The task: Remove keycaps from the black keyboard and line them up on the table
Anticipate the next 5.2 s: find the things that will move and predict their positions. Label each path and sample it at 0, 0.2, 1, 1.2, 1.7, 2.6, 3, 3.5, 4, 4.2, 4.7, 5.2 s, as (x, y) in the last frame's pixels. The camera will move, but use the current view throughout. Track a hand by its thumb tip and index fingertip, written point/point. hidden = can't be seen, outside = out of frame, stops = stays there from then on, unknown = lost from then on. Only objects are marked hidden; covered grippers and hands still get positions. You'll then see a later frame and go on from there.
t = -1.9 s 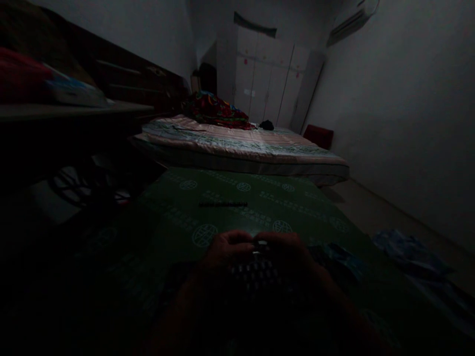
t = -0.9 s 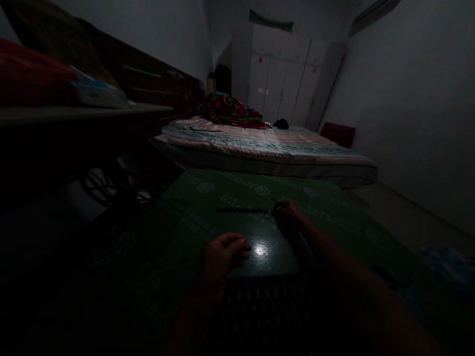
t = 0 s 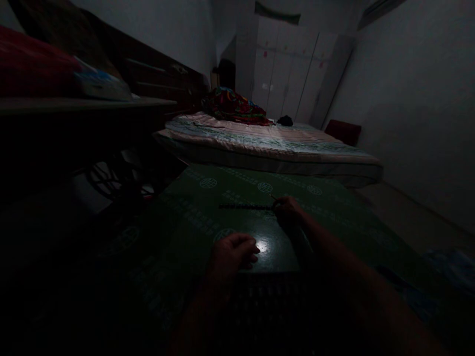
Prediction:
thin metal prying tool: (276, 199) (276, 199) (278, 198) (279, 198) (386, 221) (345, 239) (333, 241) (325, 243) (324, 242) (322, 244) (320, 243) (327, 244)
left hand: (256, 242)/(254, 244) (257, 242)/(256, 245) (258, 243)/(256, 245) (259, 242)/(257, 245) (292, 262)/(286, 261) (322, 274)/(322, 275) (316, 274)/(318, 272) (313, 275)/(317, 277) (311, 273)/(316, 275) (312, 274)/(315, 276) (305, 270)/(304, 268) (307, 269)/(309, 270)

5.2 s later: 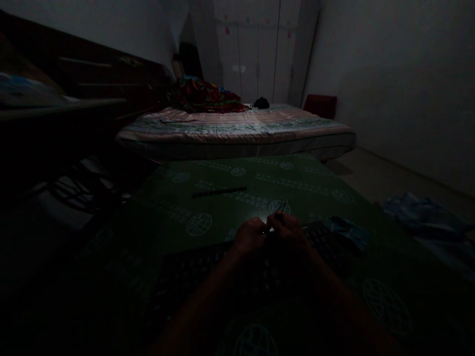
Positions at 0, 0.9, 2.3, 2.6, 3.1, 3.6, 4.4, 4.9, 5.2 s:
thin metal prying tool: (279, 210) (295, 204) hidden hidden hidden (249, 184) stops
black keycap: (268, 231) (267, 229) (259, 227) (241, 228) (232, 216) (250, 192) stops
left hand: (268, 234)/(271, 235) (266, 231)/(265, 227) (253, 233)/(251, 223) (243, 231)/(244, 218) (231, 220)/(232, 214) (200, 210)/(202, 212) (206, 213)/(208, 215) stops
right hand: (269, 220)/(271, 228) (270, 214)/(268, 219) (261, 226)/(257, 228) (248, 239)/(241, 231) (233, 224)/(235, 223) (253, 193)/(251, 192) stops

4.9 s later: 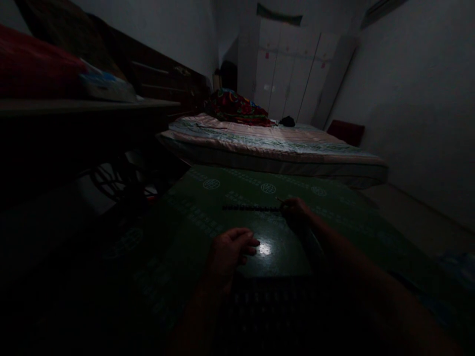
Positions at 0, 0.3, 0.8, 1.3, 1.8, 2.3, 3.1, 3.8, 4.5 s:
thin metal prying tool: (284, 203) (284, 202) (284, 202) (295, 197) (319, 216) (361, 249) (353, 248) (343, 249) (343, 247)
left hand: (254, 234)/(252, 234) (254, 234)/(253, 234) (255, 233)/(254, 235) (265, 234)/(262, 235) (329, 274)/(321, 269) (330, 276)/(334, 274) (331, 282)/(338, 288) (322, 282)/(328, 283) (322, 274)/(319, 272)
right hand: (284, 211)/(281, 209) (284, 211)/(281, 209) (284, 211)/(281, 209) (294, 202)/(295, 205) (369, 239)/(350, 248) (338, 257)/(336, 262) (331, 254)/(335, 264) (324, 259)/(327, 261) (326, 256)/(323, 244)

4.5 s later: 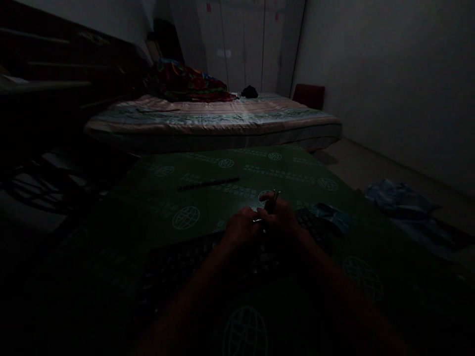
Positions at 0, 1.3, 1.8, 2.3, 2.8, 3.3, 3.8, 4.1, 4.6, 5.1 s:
thin metal prying tool: (275, 200) (281, 198) (278, 193) (283, 203) (261, 185) (250, 176) (243, 170) stops
black keycap: hidden (263, 215) (260, 220) (252, 231) (232, 227) (227, 224) (246, 181) stops
left hand: (260, 224)/(261, 224) (266, 218)/(268, 221) (256, 231)/(258, 230) (241, 252)/(238, 246) (219, 241)/(219, 226) (215, 239)/(214, 219) (204, 224)/(205, 222) (204, 227)/(208, 224) (207, 230)/(211, 227) (209, 231)/(212, 228)
right hand: (261, 210)/(260, 202) (264, 204)/(263, 200) (253, 206)/(256, 206) (250, 206)/(252, 215) (228, 239)/(221, 237) (222, 237)/(217, 234) (245, 183)/(244, 182) stops

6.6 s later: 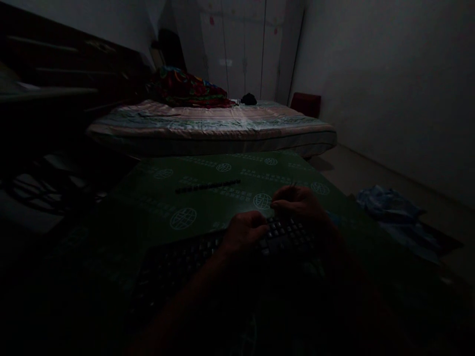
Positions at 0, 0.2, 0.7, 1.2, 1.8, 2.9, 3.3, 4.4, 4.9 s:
thin metal prying tool: (292, 187) (285, 188) (277, 190) (273, 192) (273, 193) (269, 197) (269, 197) (270, 197) (273, 197)
left hand: (268, 228)/(269, 230) (267, 225)/(267, 227) (261, 221)/(265, 216) (260, 221)/(265, 219) (259, 222)/(265, 220) (262, 226)/(268, 229) (265, 224)/(269, 229) unknown
right hand: (271, 205)/(274, 205) (267, 206)/(271, 204) (262, 206)/(266, 207) (262, 204)/(265, 207) (262, 204)/(265, 207) (261, 206)/(262, 209) (260, 210)/(261, 210) (264, 208)/(260, 205) (264, 208)/(260, 207)

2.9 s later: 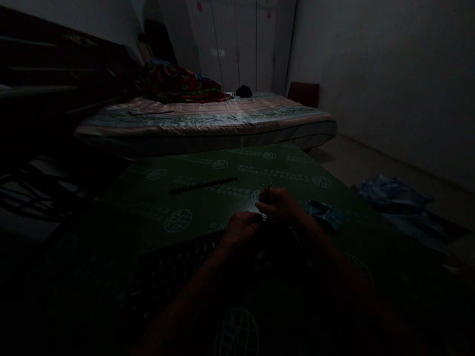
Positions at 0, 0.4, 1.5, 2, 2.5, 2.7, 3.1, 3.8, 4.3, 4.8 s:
black keycap: hidden hidden hidden hidden hidden hidden (262, 217) (261, 211) (254, 210) (250, 210)
right hand: (259, 204)/(260, 207) (258, 209)/(259, 208) (262, 206)/(258, 203) (263, 207)/(259, 205) (265, 207)/(261, 207) (265, 207)/(262, 207) (265, 207)/(263, 207) (263, 204)/(258, 203) (255, 207)/(252, 207) (251, 206)/(245, 207)

